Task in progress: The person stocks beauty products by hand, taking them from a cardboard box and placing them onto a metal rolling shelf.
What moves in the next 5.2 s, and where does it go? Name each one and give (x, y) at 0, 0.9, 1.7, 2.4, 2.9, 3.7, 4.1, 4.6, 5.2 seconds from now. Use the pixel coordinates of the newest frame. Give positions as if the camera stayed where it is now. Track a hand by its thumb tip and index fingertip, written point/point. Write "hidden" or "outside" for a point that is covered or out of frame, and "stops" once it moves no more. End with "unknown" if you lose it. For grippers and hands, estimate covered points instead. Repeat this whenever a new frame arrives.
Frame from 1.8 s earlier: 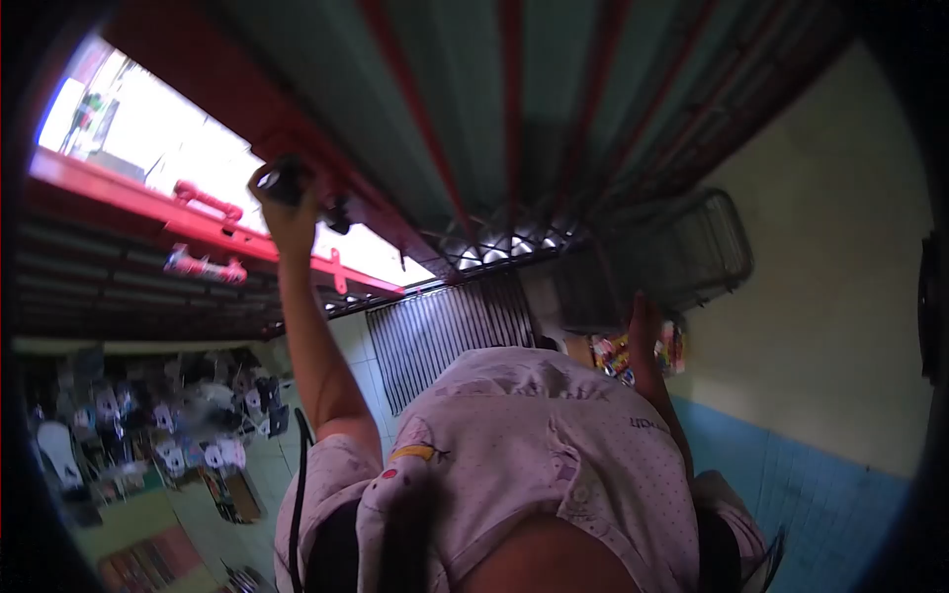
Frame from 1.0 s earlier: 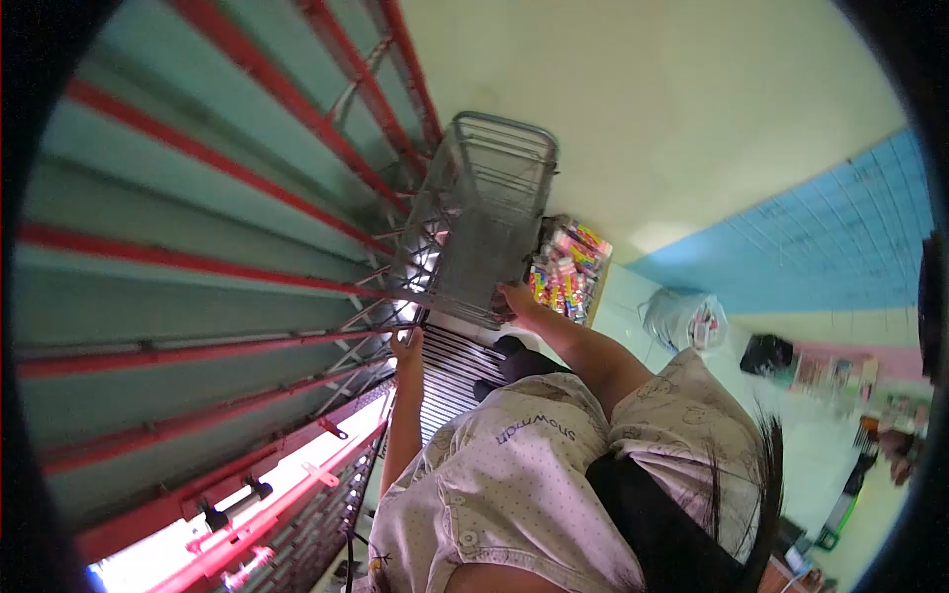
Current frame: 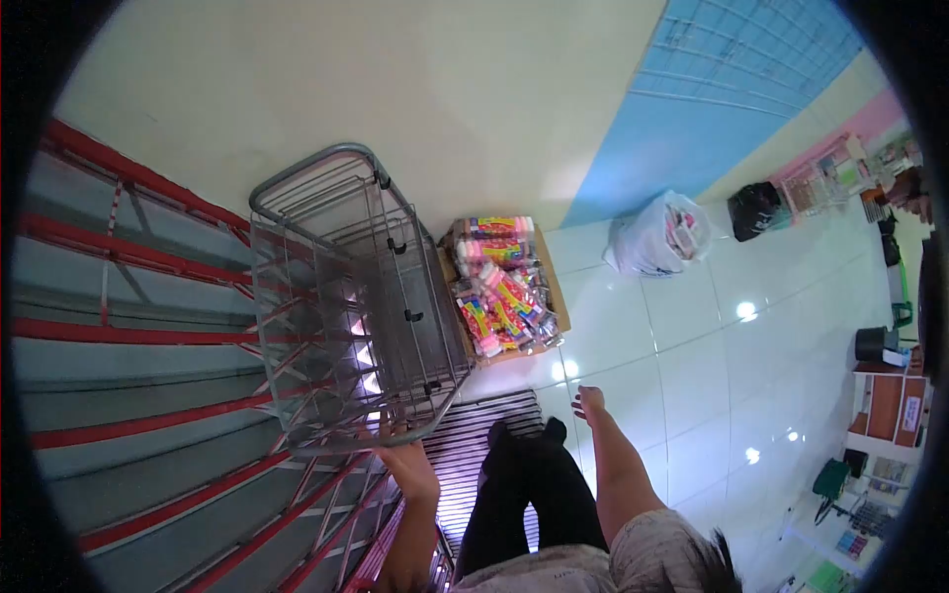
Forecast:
grey metal tiered shelf: (356, 304) (342, 303) (323, 295) (308, 282) (301, 277) (303, 300) (322, 271) (348, 231) (358, 216)
cardboard box of colorful packs: (504, 289) (500, 290) (504, 298) (551, 322) (536, 325) stops
left hand: (374, 454)/(369, 421) (492, 356)/(470, 338) (398, 350)/(358, 371) (356, 357)/(341, 338) (347, 364)/(345, 355) (342, 397)/(340, 397) (319, 368)/(309, 359) (300, 295)/(302, 291) (317, 299)/(300, 297)
right hand: (575, 385)/(575, 388) (548, 309)/(559, 292) (560, 316)/(567, 301) (604, 360)/(613, 349) (608, 348)/(616, 348) (355, 227)/(364, 216) (393, 227)/(399, 233) (409, 242)/(417, 248) (441, 277)/(448, 268)

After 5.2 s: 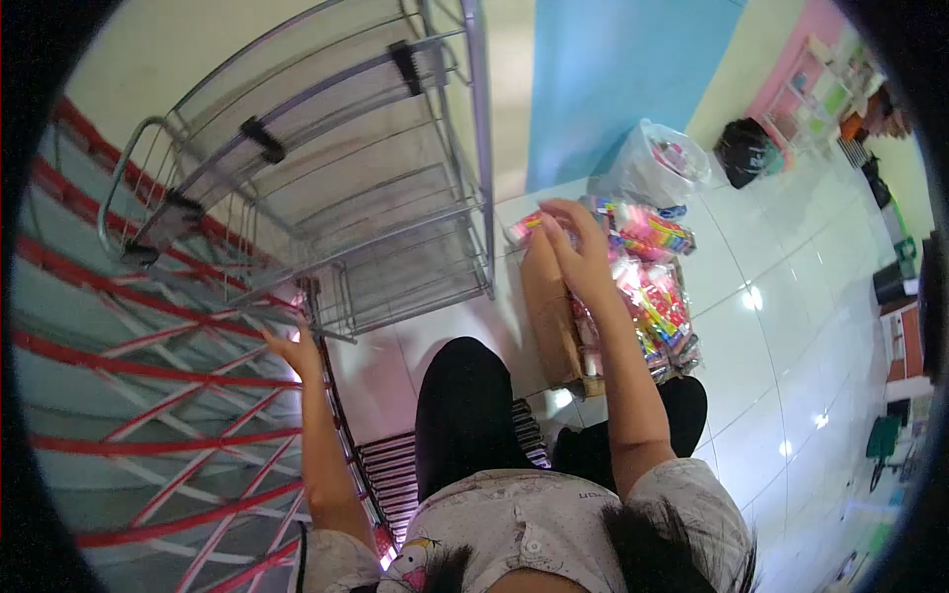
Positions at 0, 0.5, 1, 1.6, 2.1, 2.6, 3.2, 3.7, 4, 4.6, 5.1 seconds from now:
grey metal tiered shelf: (341, 185) (336, 180) (336, 180) (336, 180) (336, 180) (336, 180) (336, 180) (336, 180) (336, 180) (346, 166) (350, 171)
rainbow pack with red-yellow label: (525, 227) (525, 227) (540, 218) (505, 257) (438, 326) (262, 226) (252, 226) (249, 232) (256, 229) stops
rainbow pack with red-yellow label: hidden (647, 305) (673, 295) (689, 284) (670, 299) (662, 309) (682, 300) (699, 296) (578, 308) (277, 212) (286, 219)
left hand: (295, 319)/(269, 322) (532, 292)/(539, 285) (522, 236)/(511, 219) (529, 265)/(512, 271) (393, 380)/(403, 334) (273, 246)/(251, 249) (258, 248)/(216, 238) (257, 249)/(225, 240) (243, 234)/(225, 225) (233, 299)/(223, 270) (245, 293)/(239, 273)
right hand: (545, 222)/(547, 209) (643, 334)/(669, 296) (646, 337)/(666, 295) (662, 306)/(691, 286) (673, 319)/(657, 303) (660, 330)/(657, 311) (686, 312)/(678, 308) (702, 320)/(706, 294) (606, 350)/(599, 284) (268, 234)/(280, 211) (386, 261)/(402, 221)

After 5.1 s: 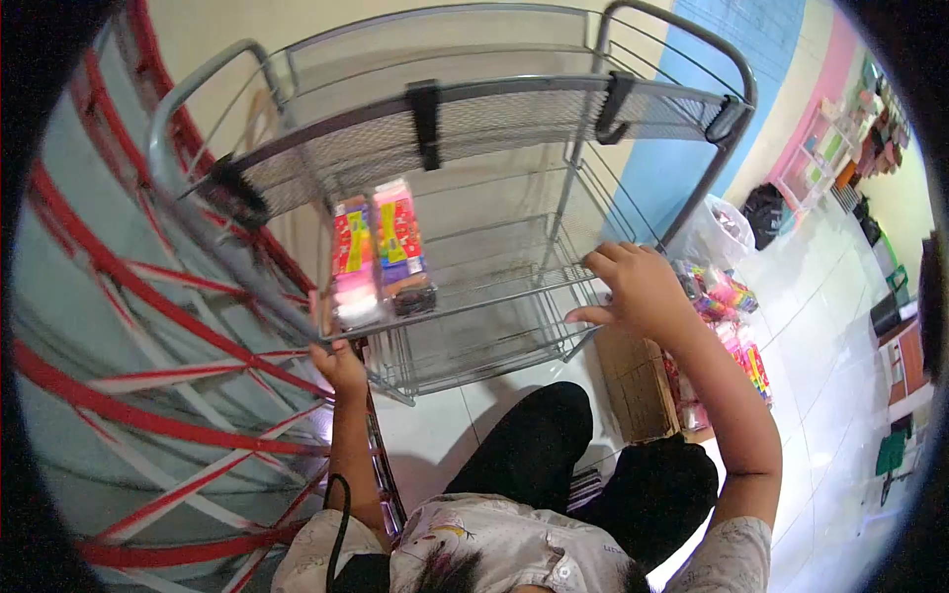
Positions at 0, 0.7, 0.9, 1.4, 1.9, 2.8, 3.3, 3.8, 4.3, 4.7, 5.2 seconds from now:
grey metal tiered shelf: (452, 208) (478, 206) (470, 207) (482, 192) stops
rainbow pack with red-yellow label: hidden (733, 346) (730, 355) (739, 341) (586, 281) (451, 216) stops
rainbow pack with red-yellow label: hidden (752, 345) (750, 351) (757, 341) (617, 252) (494, 204) stops
rainbow pack with red-yellow label: hidden (709, 372) (709, 372) (709, 372) (709, 372) (575, 427) (611, 405) (653, 356) (549, 194) (535, 203) (535, 203)
left hand: (330, 330)/(315, 303) (321, 331)/(312, 322) (314, 335)/(312, 328) (396, 344)/(357, 361) (507, 338)/(509, 321) (588, 444)/(596, 427) (621, 421)/(638, 414) (664, 381)/(677, 394) (558, 295)/(546, 256) (558, 290)/(563, 237) (548, 281)/(562, 232)
right hand: (575, 307)/(590, 264) (735, 356)/(761, 325) (727, 382)/(753, 349) (736, 379)/(765, 331) (625, 338)/(624, 228) (589, 192)/(592, 173) (678, 331)/(677, 317) (686, 397)/(665, 300) (549, 202)/(561, 177) (628, 225)/(616, 206) (733, 312)/(735, 284)

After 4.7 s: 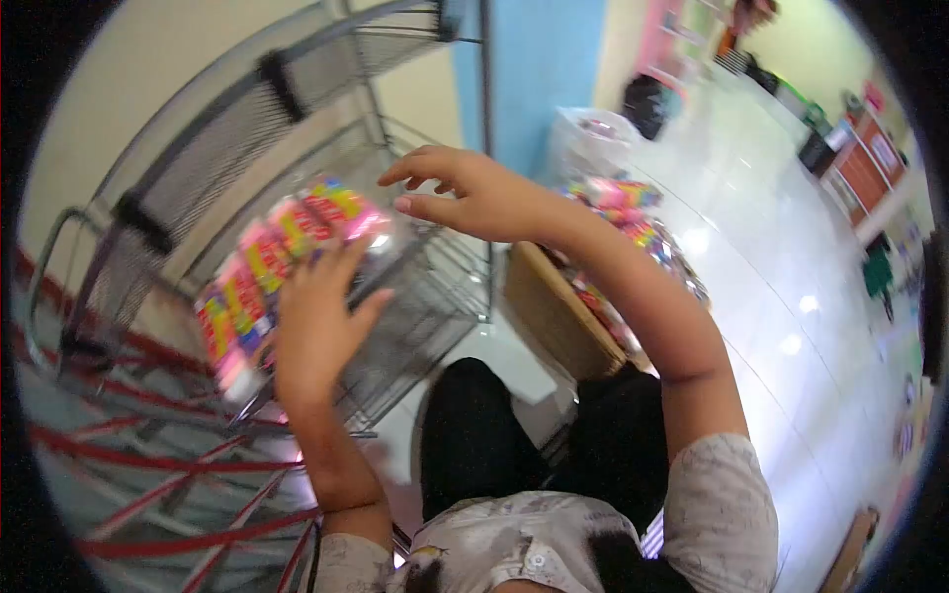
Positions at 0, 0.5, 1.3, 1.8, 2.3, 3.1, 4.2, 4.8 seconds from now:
pair of rainbow packs: (615, 196) (604, 195) (586, 202) (583, 186) (392, 178) (400, 150) (384, 168) (382, 172)
left hand: (379, 296)/(360, 241) (367, 292)/(357, 237) (376, 291)/(358, 238) (373, 291)/(353, 243) (370, 295)/(346, 249) (447, 216)/(407, 167) (412, 222)/(383, 197) (390, 235)/(351, 199)
right hand: (402, 199)/(390, 183) (634, 213)/(626, 185) (605, 226)/(593, 194) (599, 205)/(592, 164) (369, 182)/(376, 131) (371, 157)/(407, 128) (410, 176)/(416, 151) (381, 170)/(399, 145)

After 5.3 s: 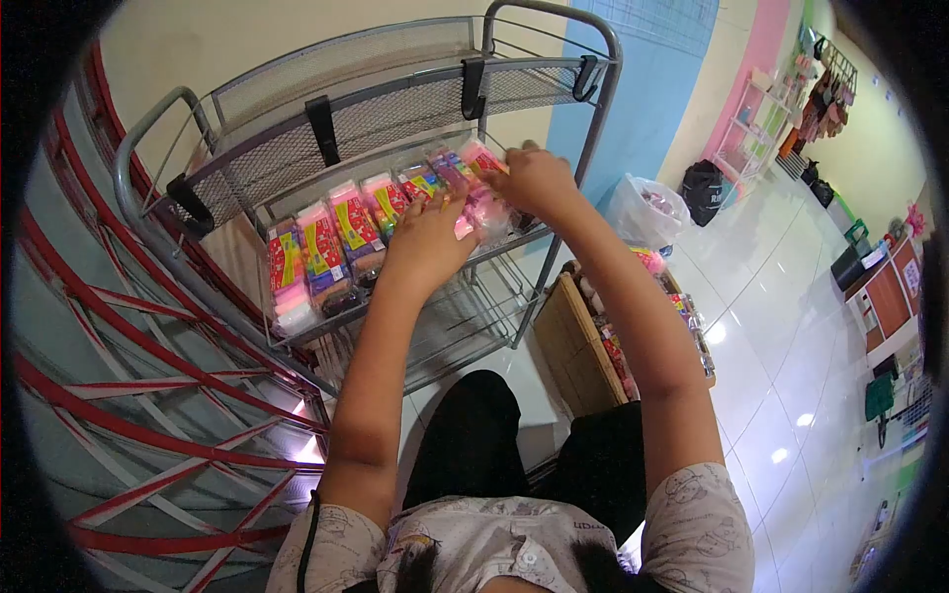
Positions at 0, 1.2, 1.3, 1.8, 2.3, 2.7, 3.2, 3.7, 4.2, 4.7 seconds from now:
pair of rainbow packs: (477, 182) (473, 175) (472, 176) (483, 176) (479, 176) (483, 172) (495, 182) (559, 174) (688, 310) (679, 296)
left hand: (479, 231)/(455, 190) (475, 227)/(451, 191) (472, 234)/(448, 203) (472, 240)/(451, 207) (345, 282)/(303, 261) (336, 273)/(295, 256) (336, 273)/(303, 255) stops
right hand: (487, 187)/(512, 175) (475, 203)/(494, 171) (468, 209)/(486, 169) (475, 196)/(475, 163) (465, 233)/(466, 195) (471, 198)/(504, 167) (469, 207)/(497, 159) (489, 218)/(500, 157) (704, 336)/(700, 325) (687, 307)/(687, 312)

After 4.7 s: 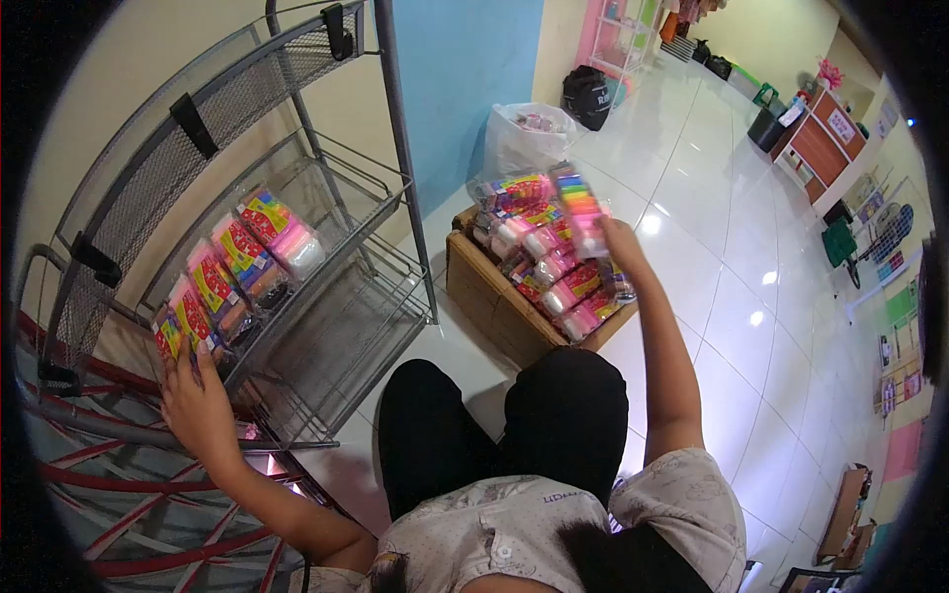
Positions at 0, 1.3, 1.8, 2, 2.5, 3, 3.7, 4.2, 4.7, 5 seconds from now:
rainbow pack with red-yellow label: (171, 348) (163, 348) (193, 355) (189, 355) (188, 356) (185, 345) (140, 374) stops
rainbow pack with red-yellow label: (194, 320) (194, 320) (214, 311) (210, 312) (212, 314) (225, 310) (175, 322) (172, 324) (195, 335) (202, 328)
rainbow pack with red-yellow label: (218, 291) (218, 291) (218, 291) (218, 291) (218, 291) (218, 291) (184, 285) (197, 279) (287, 238) (274, 245)
rainbow pack with red-yellow label: (248, 261) (247, 243) (272, 225) (269, 227) (268, 228) (271, 221) (266, 210) (243, 205) stops
pair of rainbow packs: (581, 212) (542, 246) stops
left hand: (203, 346)/(182, 339) (204, 326)/(167, 326) (212, 388)/(196, 331) (201, 393)/(188, 327) (205, 385)/(199, 326) (201, 320)/(208, 299) (261, 322)/(235, 280) (249, 316)/(210, 271) (210, 341)/(191, 300) (220, 356)/(216, 310)
right hand: (594, 222)/(597, 226) (257, 279)/(251, 210) (302, 241)/(253, 202) (301, 236)/(243, 200) (295, 243)/(256, 191) (297, 232)/(253, 187) (286, 221)/(253, 172) (244, 246)/(213, 194) (310, 218)/(295, 209) (316, 238)/(281, 213)

